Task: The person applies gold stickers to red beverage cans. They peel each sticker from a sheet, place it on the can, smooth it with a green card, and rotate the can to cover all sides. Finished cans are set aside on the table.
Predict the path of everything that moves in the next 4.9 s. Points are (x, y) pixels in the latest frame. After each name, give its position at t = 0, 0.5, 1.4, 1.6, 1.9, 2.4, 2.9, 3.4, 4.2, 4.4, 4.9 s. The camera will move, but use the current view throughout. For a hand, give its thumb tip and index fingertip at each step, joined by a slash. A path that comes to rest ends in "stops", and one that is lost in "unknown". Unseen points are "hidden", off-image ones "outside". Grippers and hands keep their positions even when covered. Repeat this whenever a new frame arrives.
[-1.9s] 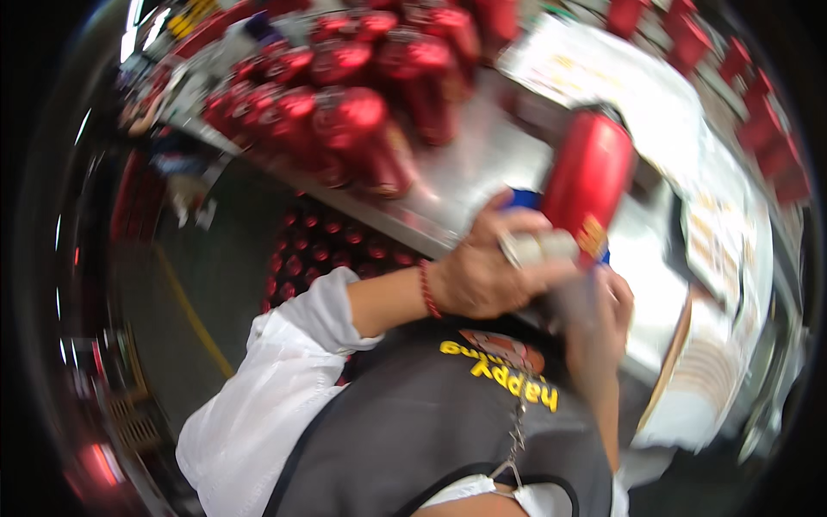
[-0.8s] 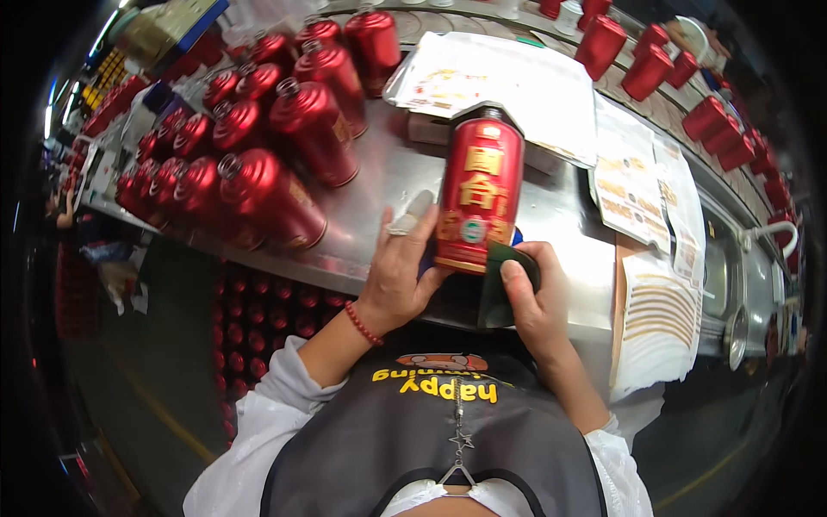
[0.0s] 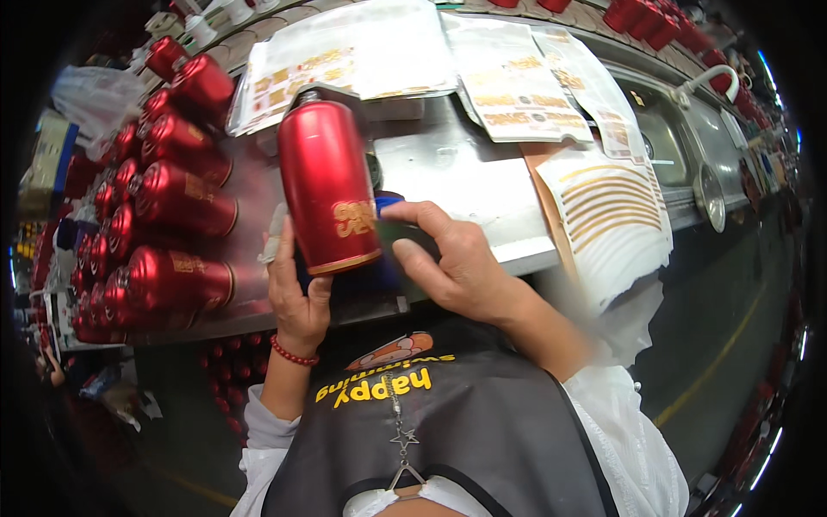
red metallic bottle: (328, 184) (319, 207) (328, 194) stops
green smoothing card: (403, 239) hidden hidden hidden hidden hidden (474, 96) (442, 114) (361, 124) (360, 126) (361, 149)
small square gold sticker: hidden (585, 90) (593, 66) (536, 70) (527, 78) (433, 82) (416, 115) (332, 176) stops
left hand: (330, 274)/(286, 219) (323, 294)/(277, 236) (296, 191)/(304, 157) (482, 66)/(473, 37) (498, 79)/(493, 66) (429, 79)/(420, 80) (403, 108)/(393, 101) (307, 148)/(301, 145) (315, 144)/(307, 139) stops
right hand: (403, 248)/(391, 220) (607, 104)/(589, 93) (604, 62)/(610, 62) (566, 63)/(573, 60) (547, 75)/(553, 78) (607, 92)/(606, 91) (426, 120)/(428, 113) (427, 122)/(396, 81) (372, 139)/(337, 132) (371, 145)/(336, 136) (372, 164)/(341, 155)

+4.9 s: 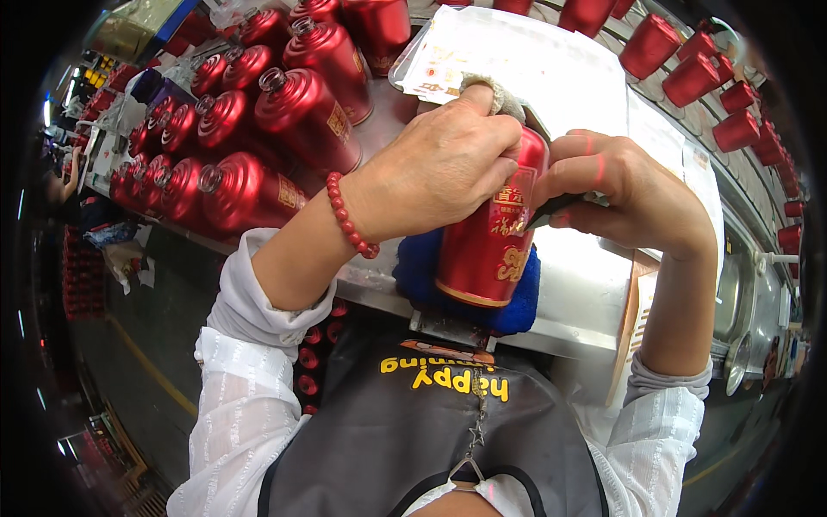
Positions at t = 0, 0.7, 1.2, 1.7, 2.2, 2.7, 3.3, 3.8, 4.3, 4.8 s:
red metallic bottle: (490, 226) (490, 226) (504, 224) (496, 213) (491, 202) (494, 206) stops
green smoothing card: (556, 207) (601, 201) (628, 198) hidden hidden hidden (559, 187) hidden hidden hidden
small square gold sticker: (512, 204) (514, 206) (572, 187) (553, 194) (529, 202) (507, 198) stops
left hand: (512, 165)/(502, 151) (512, 170)/(505, 153) (536, 206)/(547, 160) (475, 300)/(451, 185) (484, 299)/(445, 169) (479, 326)/(504, 319) (510, 208)/(468, 123) (503, 197)/(467, 125) (494, 179)/(477, 131) (494, 177)/(477, 126)
right hand: (554, 223)/(539, 202) (567, 258)/(533, 230) (597, 180)/(605, 179) (697, 191)/(700, 195) (559, 190)/(573, 188) (521, 180)/(537, 174) (525, 185)/(540, 181) (523, 226)/(523, 177) (520, 242)/(523, 189) (521, 237)/(530, 182)

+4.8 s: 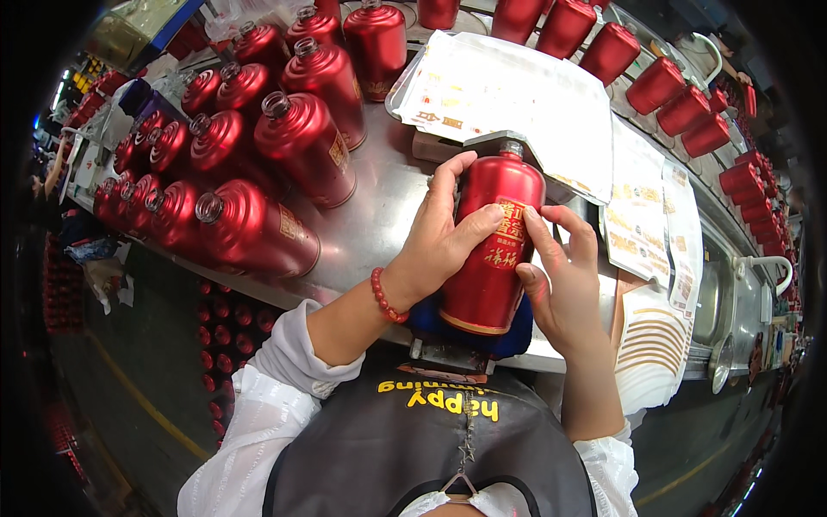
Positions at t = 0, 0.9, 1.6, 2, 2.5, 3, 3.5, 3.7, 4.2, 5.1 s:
red metallic bottle: (491, 242) (491, 239) (491, 241) (495, 244) (494, 236) (495, 242) (494, 244) (492, 238) (491, 239) (394, 169)
green smoothing card: hidden hidden (550, 270) (582, 252) (531, 217) (562, 186) (555, 194) (503, 257) (495, 217) (638, 238)
small square gold sticker: (507, 233) (507, 226) (507, 232) (507, 233) (509, 224) (510, 233) (510, 233) (509, 224) (481, 213) (422, 193)
left hand: (493, 210)/(473, 157) (498, 221)/(473, 164) (501, 207)/(480, 161) (510, 208)/(519, 156) (475, 301)/(498, 262) (491, 242)/(517, 200) (492, 227)/(510, 193) (460, 206)/(469, 160) (464, 171)/(468, 147) (362, 71)/(373, 77)
right hand: (518, 266)/(527, 215) (520, 278)/(518, 236) (539, 277)/(547, 257) (587, 241)/(588, 232) (520, 208)/(524, 196) (551, 170)/(557, 164) (546, 182)/(552, 172) (509, 284)/(505, 273) (507, 251)/(495, 234) (657, 223)/(651, 200)

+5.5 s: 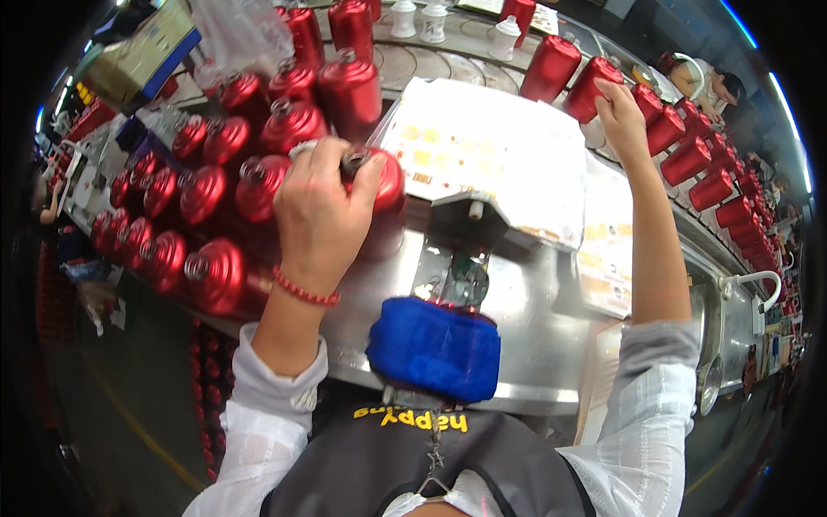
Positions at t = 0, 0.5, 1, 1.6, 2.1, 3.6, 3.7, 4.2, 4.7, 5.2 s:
red metallic bottle: (591, 90) (590, 99) (484, 340) (462, 299) (456, 300) (458, 300) (458, 300) (458, 302) (455, 301) (451, 292)
translucent white cover sheet: (488, 149) (488, 149) (488, 149) (488, 149) (488, 149) (499, 158) (500, 158) (530, 173) (567, 207) (716, 358)
left hand: (374, 161)/(352, 152) (414, 274)/(404, 231) (488, 290)/(514, 267) (469, 258)/(466, 230) (427, 265)/(437, 235) (434, 269)/(439, 232) (434, 270)/(439, 233) (438, 262)/(447, 232) (435, 256)/(447, 229) (407, 252)/(434, 227)
right hand: (598, 97)/(597, 81) (602, 74)/(613, 77) (558, 220)/(526, 225) (588, 194)/(577, 181) (561, 121)/(565, 121) (573, 131)/(573, 128) (573, 132)/(574, 129) (599, 198)/(596, 187) (601, 166)/(601, 167) (709, 383)/(707, 368)

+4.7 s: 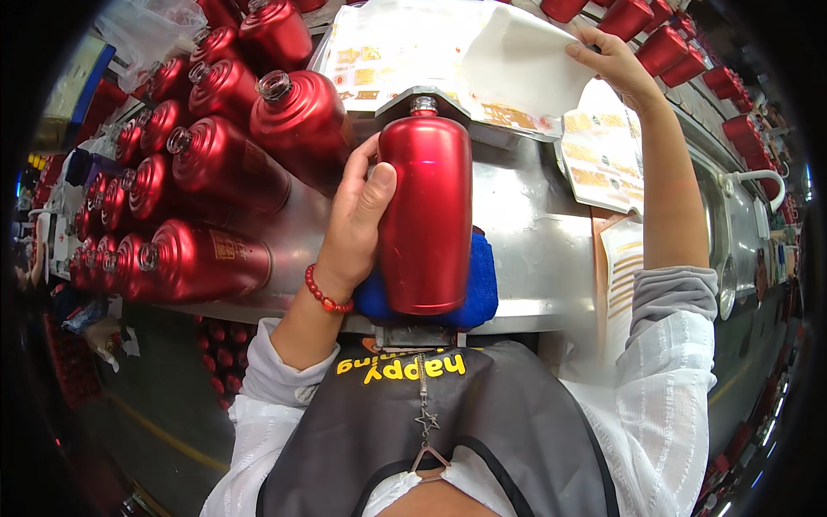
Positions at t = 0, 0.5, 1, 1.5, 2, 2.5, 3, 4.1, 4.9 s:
red metallic bottle: (424, 211) (419, 203) (421, 206) (427, 213) (428, 209) (410, 187) (410, 187) (432, 203) (430, 207)
translucent white cover sheet: (523, 65) (733, 256) hidden hidden hidden hidden hidden hidden hidden
large gold two-character sticker: hidden hidden hidden (526, 53) (543, 65) (505, 68) (523, 168) (517, 224) (440, 184)
left hand: (383, 162)/(400, 136) (351, 167)/(385, 136) (355, 168)/(393, 135) (358, 187)/(380, 149) (367, 185)/(383, 148) (481, 154)/(519, 144) (496, 196)/(486, 162) (445, 292)/(383, 190) (407, 201)/(376, 143)
right hand: (569, 51)/(570, 53) (727, 286)/(723, 269) (712, 301)/(714, 288) (547, 55)/(527, 50) (550, 57)/(562, 67) (549, 53)/(521, 29) (522, 190)/(509, 149) (562, 222)/(570, 217) (454, 147)/(464, 144)

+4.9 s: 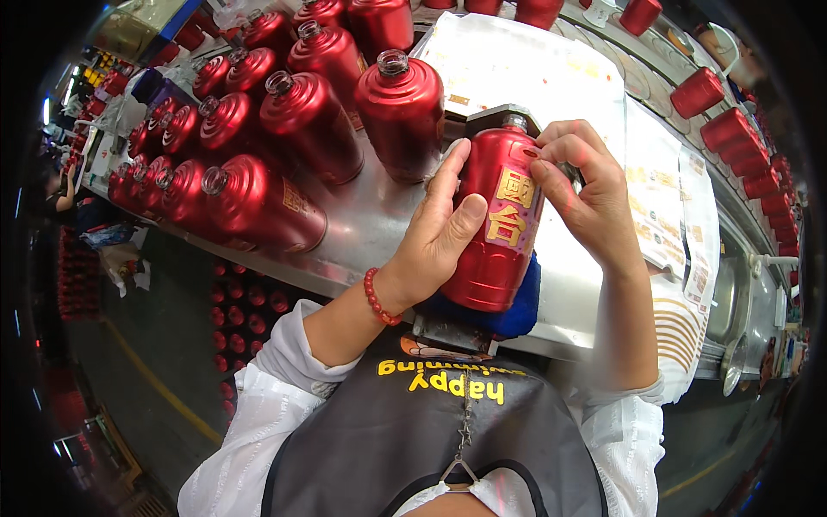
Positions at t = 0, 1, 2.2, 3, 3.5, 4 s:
left hand: (483, 204)/(460, 146) (502, 226)/(469, 149) (498, 186)/(471, 136) (503, 145)/(494, 132) (485, 195)/(471, 139) (473, 186)/(468, 132)
right hand: (534, 167)/(543, 166) (531, 162)/(540, 163) (506, 232)/(551, 165) (506, 235)/(550, 167) (517, 229)/(552, 167) (510, 235)/(549, 165)

